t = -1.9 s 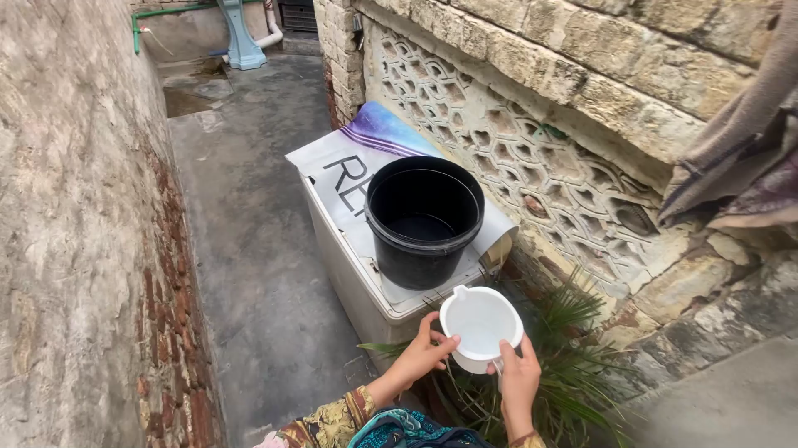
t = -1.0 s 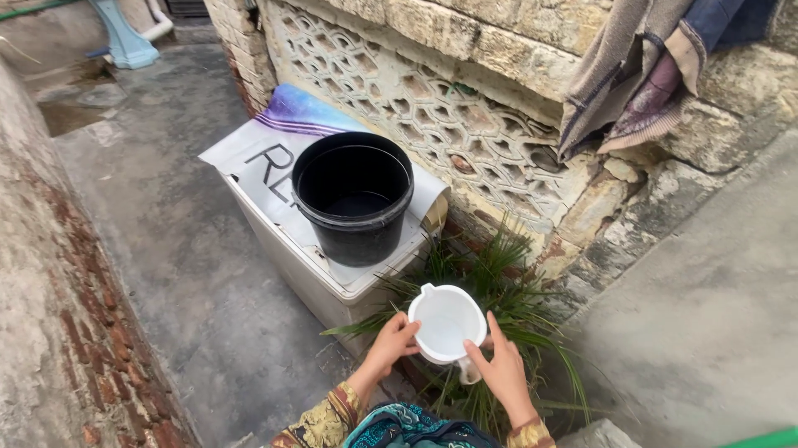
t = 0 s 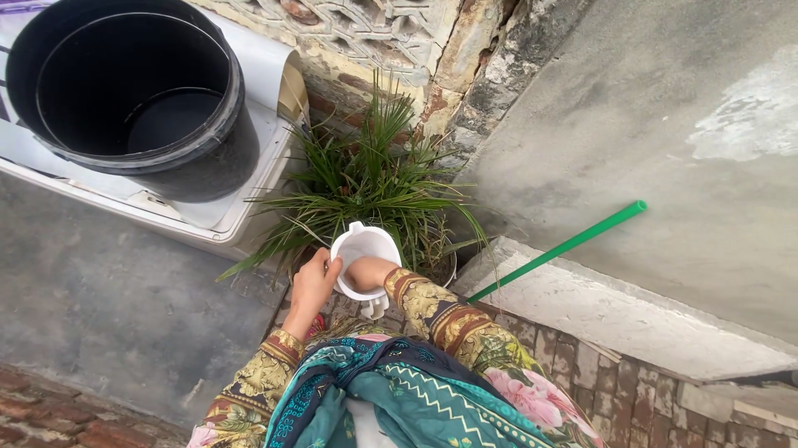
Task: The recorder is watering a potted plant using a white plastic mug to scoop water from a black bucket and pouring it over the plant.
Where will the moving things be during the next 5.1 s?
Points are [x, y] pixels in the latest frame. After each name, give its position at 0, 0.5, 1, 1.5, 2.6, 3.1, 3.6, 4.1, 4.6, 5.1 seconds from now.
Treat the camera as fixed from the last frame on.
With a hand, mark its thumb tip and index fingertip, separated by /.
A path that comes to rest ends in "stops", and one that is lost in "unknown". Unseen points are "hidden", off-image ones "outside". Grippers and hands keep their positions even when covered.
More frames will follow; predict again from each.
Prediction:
white plastic mug: [365, 261] [356, 257] [346, 255] [337, 257] [362, 260] [376, 265] [370, 262] [366, 262] [355, 260] [346, 261]
left hand: [339, 258]/[330, 264] [332, 258]/[321, 266] [321, 256]/[314, 260] [312, 259]/[305, 266] [338, 257]/[326, 267] [352, 264]/[341, 272] [346, 260]/[336, 271] [342, 262]/[332, 273] [329, 264]/[322, 274] [320, 270]/[313, 280]
right hand: [355, 284]/[360, 286] [436, 182]/[428, 176] [433, 184]/[445, 179] [417, 201]/[422, 193] [388, 254]/[385, 251] [368, 281]/[365, 281] [431, 235]/[423, 229] [436, 239]/[430, 233] [421, 232]/[421, 234] [409, 246]/[414, 244]

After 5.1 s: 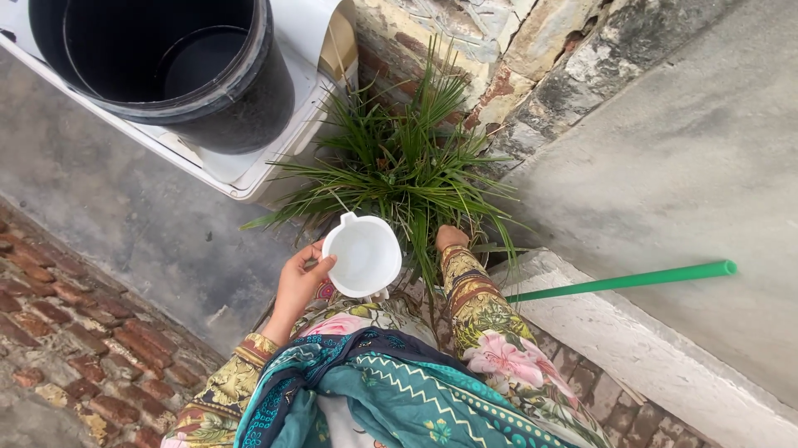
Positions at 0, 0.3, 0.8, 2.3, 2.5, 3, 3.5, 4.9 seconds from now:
white plastic mug: [362, 255] [360, 248] [368, 248] [357, 255] [365, 254] [378, 256] [388, 260] [368, 246]
left hand: [333, 258]/[324, 267] [330, 253]/[322, 262] [338, 251]/[330, 261] [327, 261]/[320, 269] [335, 259]/[328, 268] [349, 259]/[340, 267] [361, 261]/[352, 268] [339, 250]/[332, 258]
right hand: [437, 240]/[442, 239] [451, 237]/[450, 238] [460, 248]/[463, 251] [451, 269]/[456, 273] [454, 274]/[457, 277] [441, 259]/[442, 253] [384, 265]/[376, 253] [475, 194]/[470, 193]

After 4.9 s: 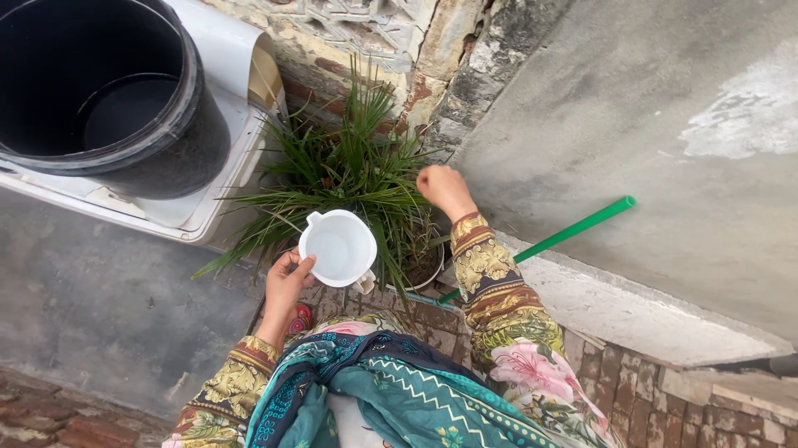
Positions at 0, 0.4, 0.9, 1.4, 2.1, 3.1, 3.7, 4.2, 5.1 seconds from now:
white plastic mug: [338, 248] [328, 250] [311, 262] [307, 263] [294, 269] [317, 249] [325, 239] [338, 239] [336, 243]
left hand: [311, 258]/[305, 268] [301, 262]/[296, 273] [285, 276]/[281, 287] [282, 279]/[278, 290] [268, 290]/[265, 302] [290, 263]/[287, 273] [298, 251]/[290, 260] [311, 250]/[305, 257] [309, 255]/[302, 262]
right hand: [423, 179]/[418, 179] [398, 200]/[402, 196] [384, 201]/[391, 202] [371, 217]/[382, 203] [348, 211]/[360, 203] [390, 197]/[393, 192] [414, 202]/[418, 200] [454, 212]/[456, 209] [422, 212]/[420, 207]

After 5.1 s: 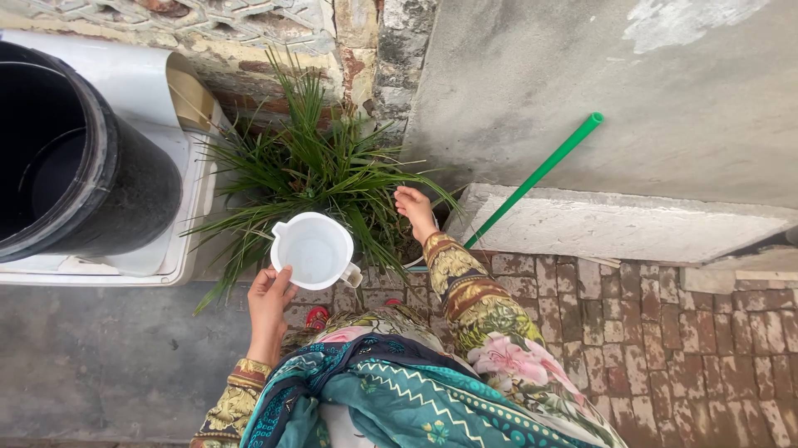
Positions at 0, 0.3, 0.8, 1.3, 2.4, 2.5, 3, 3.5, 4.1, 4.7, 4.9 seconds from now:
white plastic mug: [312, 250] [305, 258] [300, 262] [322, 251] [345, 239] [346, 239] [345, 237] [342, 236] [318, 245] [304, 256] [305, 255]
left hand: [287, 270]/[282, 278] [278, 278]/[277, 288] [274, 283]/[274, 290] [295, 270]/[293, 279] [318, 255]/[314, 262] [319, 254]/[315, 261] [318, 253]/[313, 261] [315, 251]/[311, 258] [292, 263]/[287, 272] [279, 276]/[274, 286] [279, 275]/[275, 285]
right hand: [398, 193]/[395, 189] [373, 192]/[374, 188] [372, 192]/[368, 186] [403, 190]/[399, 183] [491, 188]/[490, 185] [498, 190]/[497, 187] [533, 197]/[533, 192] [596, 223]/[571, 201] [423, 223]/[419, 223] [375, 185]/[375, 185] [382, 184]/[381, 184]

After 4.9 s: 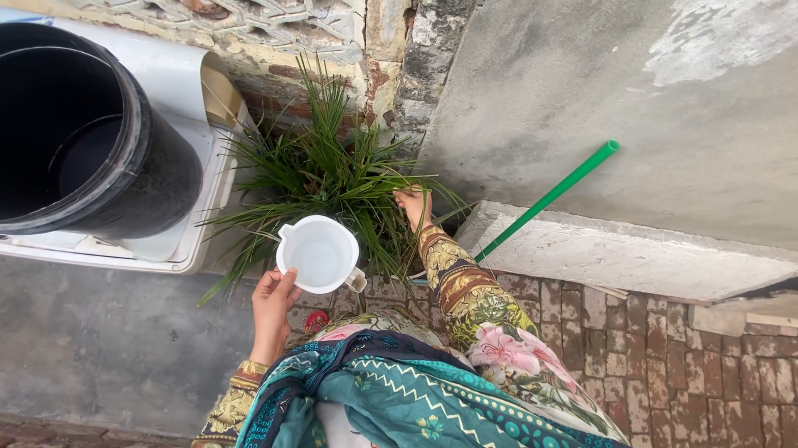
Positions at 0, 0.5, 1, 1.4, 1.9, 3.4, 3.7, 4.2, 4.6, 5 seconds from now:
white plastic mug: [317, 254] [326, 249] [343, 243] [343, 242] [326, 248] [334, 244] [338, 242] [346, 241] [353, 239] [354, 238]
left hand: [291, 271]/[286, 281] [300, 266]/[296, 273] [316, 258]/[311, 264] [316, 256]/[310, 264] [299, 264]/[294, 272] [308, 259]/[303, 267] [311, 258]/[307, 264] [319, 255]/[314, 261] [326, 253]/[322, 259] [327, 251]/[321, 258]
right hand: [396, 190]/[395, 191] [429, 196]/[429, 195] [480, 203]/[481, 205] [541, 228]/[538, 238] [410, 231]/[404, 236] [473, 187]/[473, 184] [500, 195]/[502, 193] [538, 206]/[541, 203] [570, 215]/[573, 212] [603, 229]/[607, 225]

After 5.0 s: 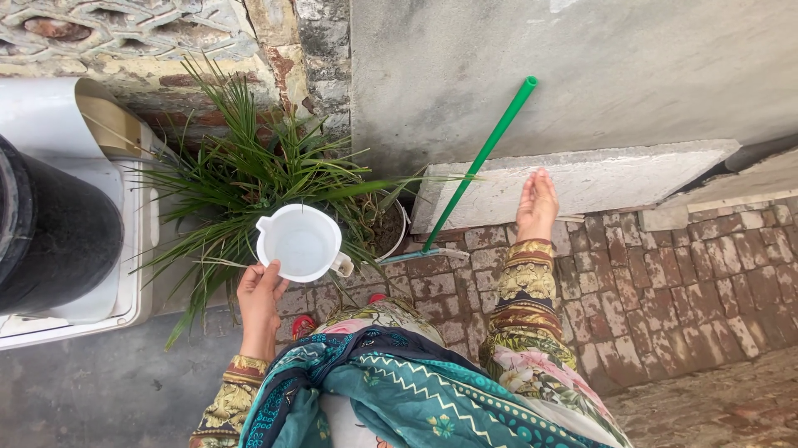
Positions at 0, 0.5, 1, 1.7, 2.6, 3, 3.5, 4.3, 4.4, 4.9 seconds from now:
white plastic mug: [299, 243] [291, 244] [270, 261] [245, 282] [278, 257] [290, 255] [292, 261] [300, 263] stops
left hand: [275, 263]/[271, 271] [267, 266]/[264, 274] [247, 287]/[244, 296] [226, 311]/[225, 322] [255, 280]/[251, 290] [267, 275]/[264, 285] [270, 282]/[267, 291] [278, 281]/[276, 290] stops
right hand: [539, 174]/[543, 169] [505, 190]/[486, 183] [368, 199]/[364, 194] [300, 187]/[303, 183] [434, 125]/[440, 118] [313, 224]/[312, 224] [292, 287]/[278, 277] [305, 287]/[293, 277] [311, 290]/[297, 277] [338, 282]/[309, 242]

